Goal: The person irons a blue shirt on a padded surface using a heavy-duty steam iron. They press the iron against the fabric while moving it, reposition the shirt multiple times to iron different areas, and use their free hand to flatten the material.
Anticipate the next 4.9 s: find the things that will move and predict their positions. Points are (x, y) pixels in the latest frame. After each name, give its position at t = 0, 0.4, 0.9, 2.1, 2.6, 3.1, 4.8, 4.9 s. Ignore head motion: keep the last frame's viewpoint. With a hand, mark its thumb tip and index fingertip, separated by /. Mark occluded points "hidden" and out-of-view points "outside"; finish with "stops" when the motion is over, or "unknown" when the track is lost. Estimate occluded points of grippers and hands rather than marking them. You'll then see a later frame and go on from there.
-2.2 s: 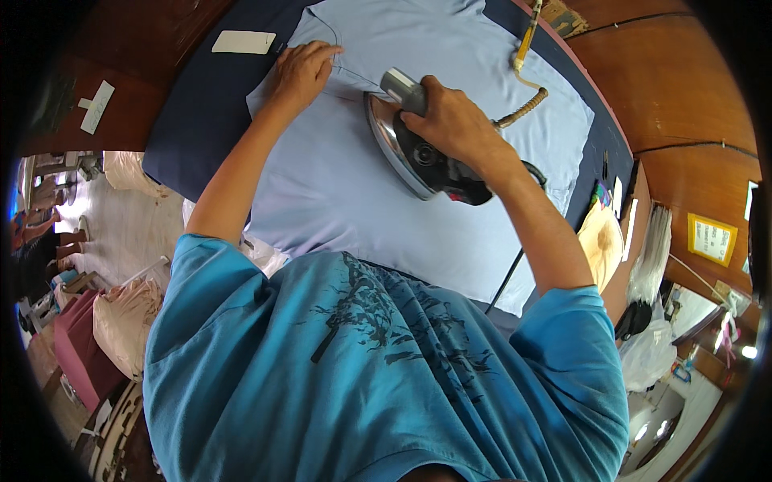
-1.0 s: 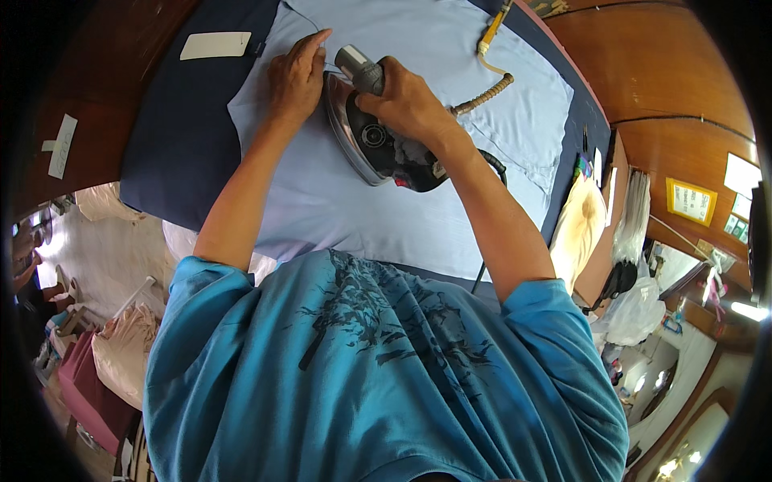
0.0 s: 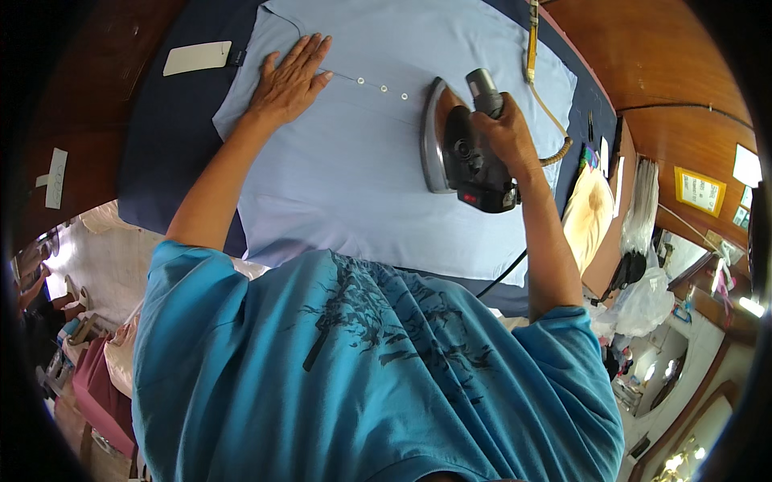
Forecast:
black and steel steam iron: (466, 147) (459, 79) (394, 53) (553, 180) (592, 220) (601, 225) stops
light blue buttoned shirt: (401, 130) (399, 133) (400, 132) (415, 134) (422, 131) (413, 127) (409, 132) (410, 135)
left hand: (326, 74)/(327, 40) (314, 55)/(318, 29) (298, 62)/(299, 52) (307, 65)/(317, 37) (304, 61)/(316, 33) (442, 100)/(448, 86) (476, 119)/(475, 114) (474, 119)/(474, 112)
right hand: (472, 115)/(482, 107) (426, 50)/(436, 24) (355, 40)/(367, 23) (561, 155)/(569, 142) (603, 203)/(615, 198) (573, 174)/(581, 164) (513, 147)/(518, 142) (515, 145)/(521, 140)

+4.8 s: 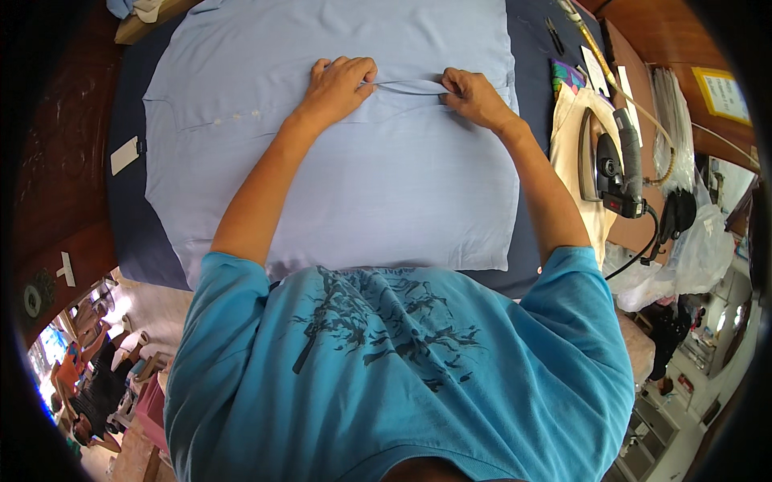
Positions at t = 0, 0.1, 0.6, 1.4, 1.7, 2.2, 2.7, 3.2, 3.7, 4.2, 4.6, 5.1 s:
light blue buttoned shirt: (332, 128) (333, 130) (334, 131) (325, 128) (319, 129) (321, 129) (319, 115) (321, 114) (325, 124) (321, 116) (319, 119) (341, 110)
left hand: (371, 87)/(366, 81) (369, 87)/(364, 80) (364, 73)/(373, 77) (401, 92)/(405, 78) (404, 114)/(409, 88) (402, 114)/(408, 86) (397, 121)/(402, 88) (401, 125)/(404, 90) (401, 122)/(403, 88) (398, 119)/(399, 82) (396, 119)/(395, 81) (444, 81)/(441, 76)
right hand: (443, 98)/(446, 88) (442, 94)/(449, 84) (453, 78)/(446, 77) (436, 123)/(439, 118) (445, 131)/(440, 122) (502, 87)/(509, 84) (480, 117)/(485, 87) (441, 3)/outside (498, 33)/(506, 29) (504, 83)/(511, 78) (488, 115)/(492, 84) (485, 112)/(492, 83)

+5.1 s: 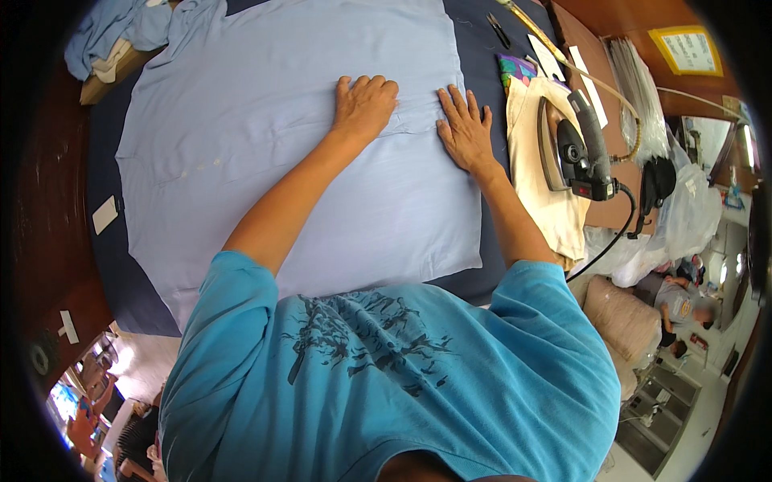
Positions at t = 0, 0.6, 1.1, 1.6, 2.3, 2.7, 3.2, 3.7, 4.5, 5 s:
black and steel steam iron: (574, 149) (574, 149) (574, 149) (574, 149) (574, 149) (572, 145) (360, 129) (329, 111) (304, 141) (314, 145)
light blue buttoned shirt: (302, 142) (306, 145) (298, 144) (278, 168) (289, 172) (294, 162) (290, 162) (285, 167) stops
left hand: (393, 100)/(389, 95) (392, 111)/(393, 95) (399, 135)/(397, 92) (227, 145)/(210, 123) (177, 156)/(160, 142) (160, 168)/(150, 171) (161, 158)/(148, 155) (181, 156)/(169, 136) stops
right hand: (439, 122)/(442, 92) (445, 130)/(448, 104) (455, 124)/(457, 95) (430, 111)/(436, 84) (460, 109)/(470, 74) (579, 124)/(587, 123) (365, 112)/(345, 74) (319, 88)/(307, 61) (274, 133)/(281, 98) (275, 131)/(307, 103)

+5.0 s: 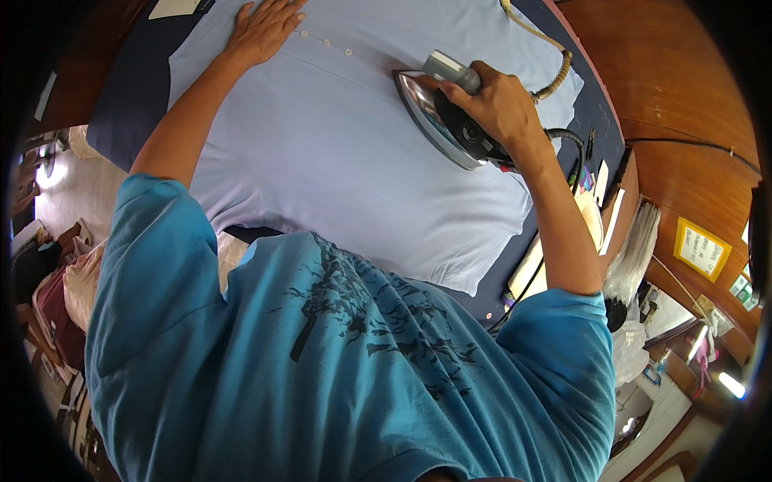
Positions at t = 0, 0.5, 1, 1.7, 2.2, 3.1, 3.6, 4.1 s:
black and steel steam iron: (456, 120) (466, 90) (549, 159) (517, 174) (518, 161) (505, 137) (475, 134) (562, 254)
light blue buttoned shirt: (374, 108) (379, 103) (386, 106) (376, 106) (378, 105) (382, 104) (381, 104) (401, 114)
left hand: (296, 18)/outside (292, 15)/outside (459, 149)/(475, 131) (433, 145)/(446, 128) unknown
right hand: (445, 83)/(470, 86) (462, 59)/(479, 52) (552, 132)/(570, 116) (519, 170)/(529, 152) (523, 124)/(535, 132) (502, 106)/(517, 96) (470, 118)/(484, 95) (581, 236)/(593, 237)

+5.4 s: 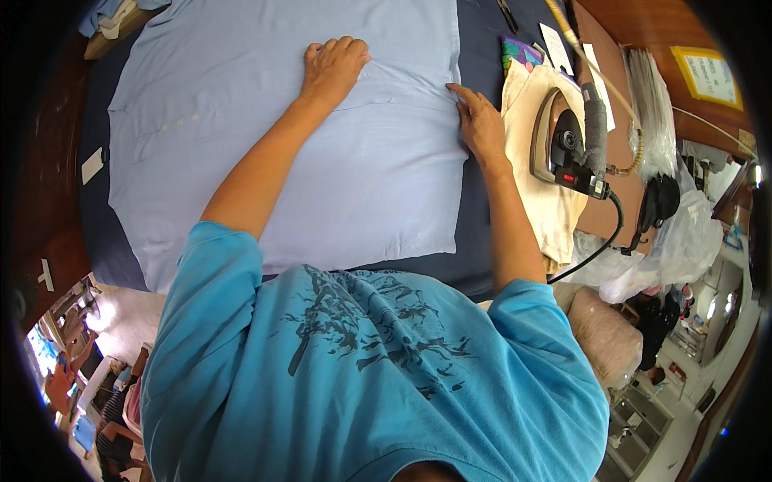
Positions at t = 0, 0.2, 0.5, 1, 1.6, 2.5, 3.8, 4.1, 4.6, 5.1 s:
black and steel steam iron: (569, 142) (569, 142) (569, 142) (569, 142) (569, 142) (569, 142) (412, 94) (416, 112) (425, 114) (445, 109)
left hand: (366, 56)/(359, 59) (366, 57)/(360, 58) (365, 57)/(360, 56) (149, 129)/(138, 117) (168, 100)/(150, 84) (361, 99)/(368, 60) (164, 121)/(156, 103) unknown
right hand: (461, 104)/(452, 91) (458, 79)/(455, 67) (414, 88)/(409, 63) (421, 91)/(415, 63) (419, 90)/(417, 62) (487, 76)/(499, 41) (400, 70)/(409, 38) (399, 87)/(429, 70) (402, 69)/(436, 65) (425, 66)/(453, 58)

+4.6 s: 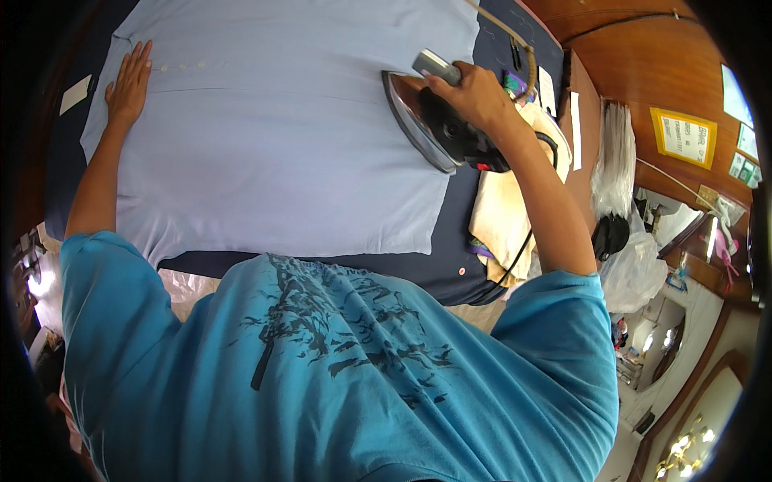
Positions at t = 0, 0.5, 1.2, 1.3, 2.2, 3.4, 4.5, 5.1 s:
black and steel steam iron: (439, 123) (456, 123) (442, 131) (444, 131) (412, 88) (327, 61) (465, 141) (427, 82)
right hand: (428, 78)/(452, 82) (447, 81)/(467, 80) (438, 123)/(452, 107) (441, 128)/(453, 111) (397, 68)/(411, 45) (292, 35)/(308, 23) (475, 96)/(486, 107) (405, 53)/(421, 46)

